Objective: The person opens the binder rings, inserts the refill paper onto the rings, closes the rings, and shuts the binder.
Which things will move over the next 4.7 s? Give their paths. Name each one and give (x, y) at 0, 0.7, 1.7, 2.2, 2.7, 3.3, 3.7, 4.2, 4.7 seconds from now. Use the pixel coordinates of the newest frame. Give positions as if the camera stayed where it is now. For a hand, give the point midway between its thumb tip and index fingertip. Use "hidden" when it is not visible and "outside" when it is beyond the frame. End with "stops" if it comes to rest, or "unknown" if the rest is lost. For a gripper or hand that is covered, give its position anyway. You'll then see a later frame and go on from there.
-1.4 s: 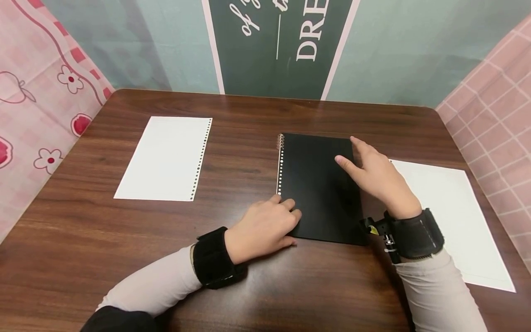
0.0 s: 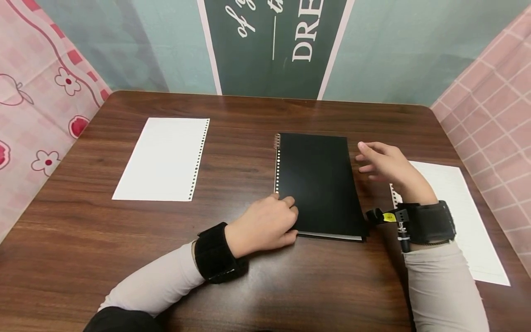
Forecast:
black ring binder notebook: (318, 185) (320, 185) (321, 184) (321, 183) (321, 180) (319, 180) (317, 179) (312, 180) (304, 181)
right hand: (367, 143) (371, 148) (360, 163) (364, 158) (365, 147) (357, 137) (355, 132) (340, 127) (317, 122)

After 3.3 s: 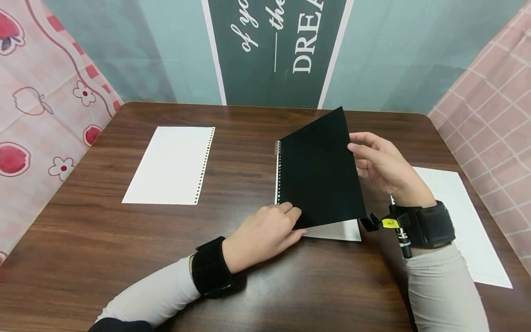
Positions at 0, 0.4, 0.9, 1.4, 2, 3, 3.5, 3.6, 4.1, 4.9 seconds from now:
black ring binder notebook: (318, 182) (316, 180) (312, 181) (304, 181) (298, 181) (287, 184) (282, 183) stops
left hand: (303, 230) (301, 229) (296, 228) (287, 228) (278, 221) (252, 223) (241, 221) (238, 222) (244, 219) (241, 219)
right hand: (354, 141) (351, 136) (336, 131) (315, 126) (296, 134) (317, 154) (320, 177) (321, 179) (325, 179) unknown

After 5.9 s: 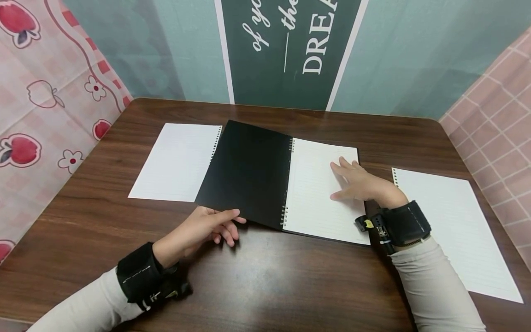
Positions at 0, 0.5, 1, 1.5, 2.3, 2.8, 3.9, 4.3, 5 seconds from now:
left hand: (246, 221) (243, 221) (242, 222) (243, 226) (248, 228) (260, 179) (296, 133) (295, 137) (295, 142)

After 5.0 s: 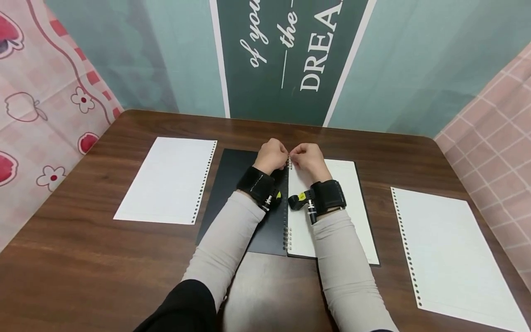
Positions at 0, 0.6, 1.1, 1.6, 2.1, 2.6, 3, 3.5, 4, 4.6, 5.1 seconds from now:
left hand: (292, 158) (292, 158) (291, 158) (289, 165) (289, 170) (290, 170) (289, 166) stops
right hand: (298, 155) (298, 155) (298, 156) (301, 160) (299, 169) (299, 169) (301, 162) stops

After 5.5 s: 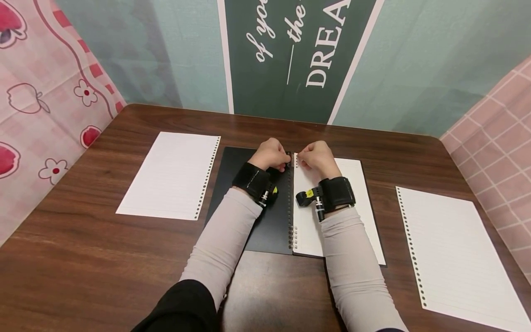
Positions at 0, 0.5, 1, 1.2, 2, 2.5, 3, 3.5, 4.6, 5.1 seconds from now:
left hand: (292, 162) (292, 161) (295, 155) (292, 155) (282, 167) (281, 184) (283, 208) (286, 223) (290, 228) (284, 242)
right hand: (307, 158) (308, 158) (307, 158) (308, 158) (315, 170) (314, 185) (317, 205) (312, 223) (307, 230) (315, 235)

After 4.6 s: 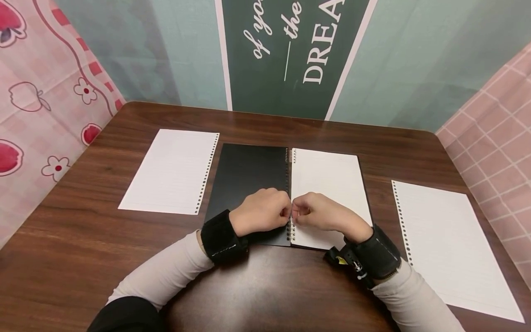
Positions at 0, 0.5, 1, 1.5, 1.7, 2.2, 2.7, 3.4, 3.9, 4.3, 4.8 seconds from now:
left hand: (287, 222) (281, 235) (284, 241) (284, 240) (284, 241) (288, 238) stops
right hand: (304, 224) (311, 228) (303, 242) (301, 243) (301, 244) (305, 228) stops

